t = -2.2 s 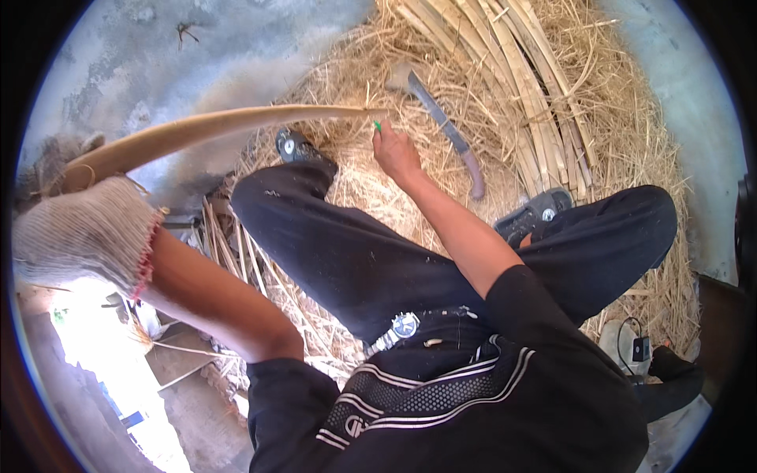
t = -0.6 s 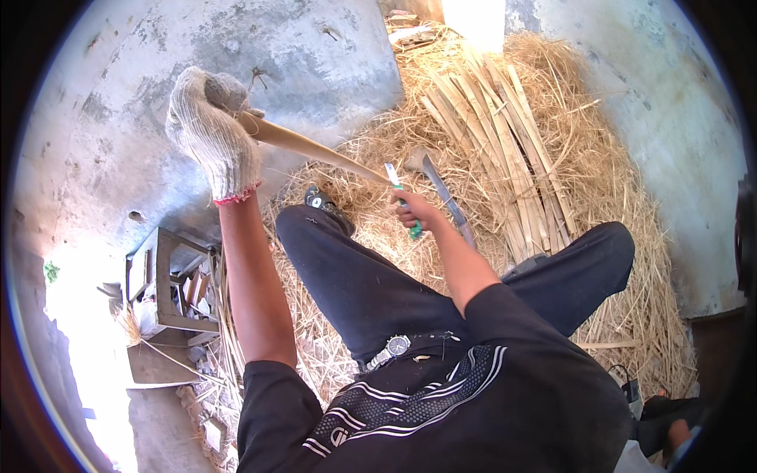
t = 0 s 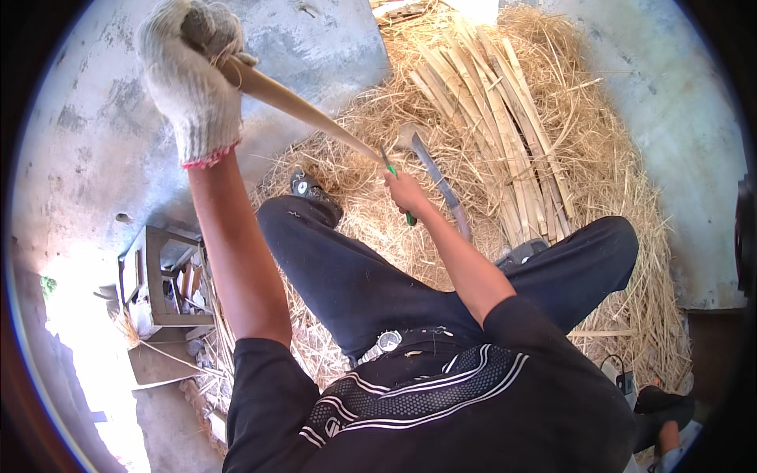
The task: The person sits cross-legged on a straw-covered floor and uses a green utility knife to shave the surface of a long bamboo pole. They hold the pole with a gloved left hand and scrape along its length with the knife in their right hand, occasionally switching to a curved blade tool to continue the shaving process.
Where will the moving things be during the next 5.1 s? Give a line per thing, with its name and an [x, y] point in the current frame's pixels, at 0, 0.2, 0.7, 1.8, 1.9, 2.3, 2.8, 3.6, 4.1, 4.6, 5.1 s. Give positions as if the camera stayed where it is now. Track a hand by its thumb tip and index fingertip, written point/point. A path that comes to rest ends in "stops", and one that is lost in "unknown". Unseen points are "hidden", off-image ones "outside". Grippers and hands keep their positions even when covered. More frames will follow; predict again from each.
long bamboo strip: [310, 115] [302, 102] [299, 123] [287, 164] [283, 173] [287, 147] [294, 146] [290, 150] [287, 156] [288, 154] [276, 140]
green utility knife: [394, 174] [360, 149] [345, 164] [345, 177] [350, 186] [367, 165] [393, 184] [368, 171] [399, 170] [358, 177] [356, 162]
left hand: [190, 2]/[189, 43] outside/[190, 40] [160, 30]/[167, 72] [143, 112]/[159, 149] [138, 116]/[157, 149] [142, 103]/[155, 141] [136, 102]/[148, 116] [125, 119]/[147, 119] [132, 117]/[147, 133] [125, 126]/[142, 128] [127, 106]/[140, 109]
right hand: [387, 166]/[390, 169] [356, 163]/[359, 163] [345, 174]/[353, 173] [337, 195]/[347, 195] [347, 194]/[355, 195] [363, 180]/[370, 177] [387, 189]/[395, 190] [367, 182]/[375, 179] [394, 180]/[395, 179] [361, 184]/[367, 181] [362, 183]/[366, 176]

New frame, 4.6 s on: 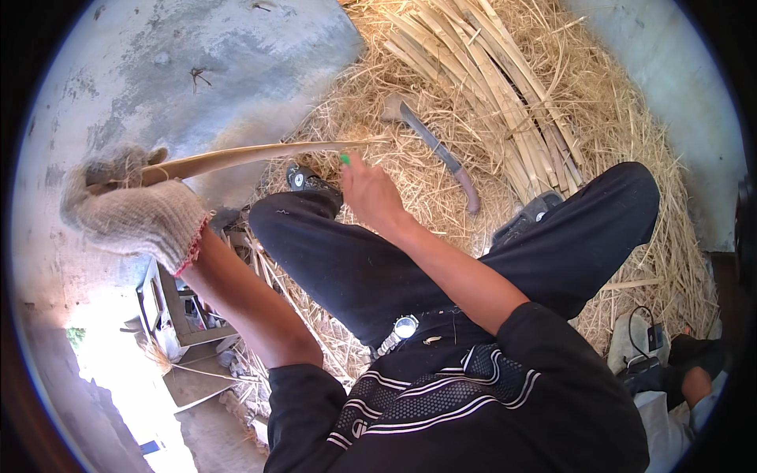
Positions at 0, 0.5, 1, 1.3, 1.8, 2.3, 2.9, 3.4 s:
long bamboo strip: [251, 154] [246, 141] [245, 136] [243, 152] [245, 161] [258, 167] [256, 132] [252, 155]
green utility knife: [344, 158] [340, 143] [364, 150] [341, 158] [331, 162] [348, 164] [361, 141] [351, 152]
left hand: [87, 174]/[103, 170] [91, 153]/[106, 151] [78, 177]/[97, 158] [85, 176]/[102, 197] [86, 189]/[102, 211] [92, 217]/[112, 228] [81, 176]/[103, 187] [86, 201]/[106, 179]
right hand: [348, 165]/[355, 161] [350, 164]/[354, 156] [364, 160]/[371, 157] [342, 164]/[347, 172] [345, 171]/[352, 169] [343, 174]/[354, 177] [369, 153]/[372, 149] [349, 160]/[356, 161]

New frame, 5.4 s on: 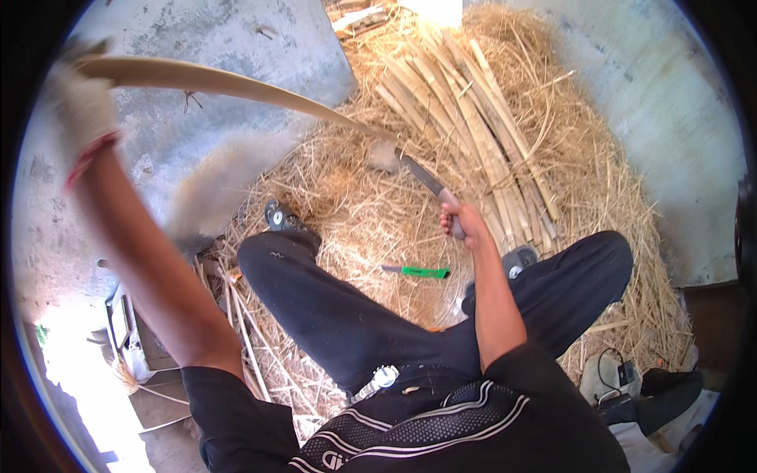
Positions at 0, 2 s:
long bamboo strip: [242, 86] [309, 88]
machete with wooden handle: [434, 187] [397, 192]
right hand: [442, 203]/[443, 205] [408, 225]/[416, 231]

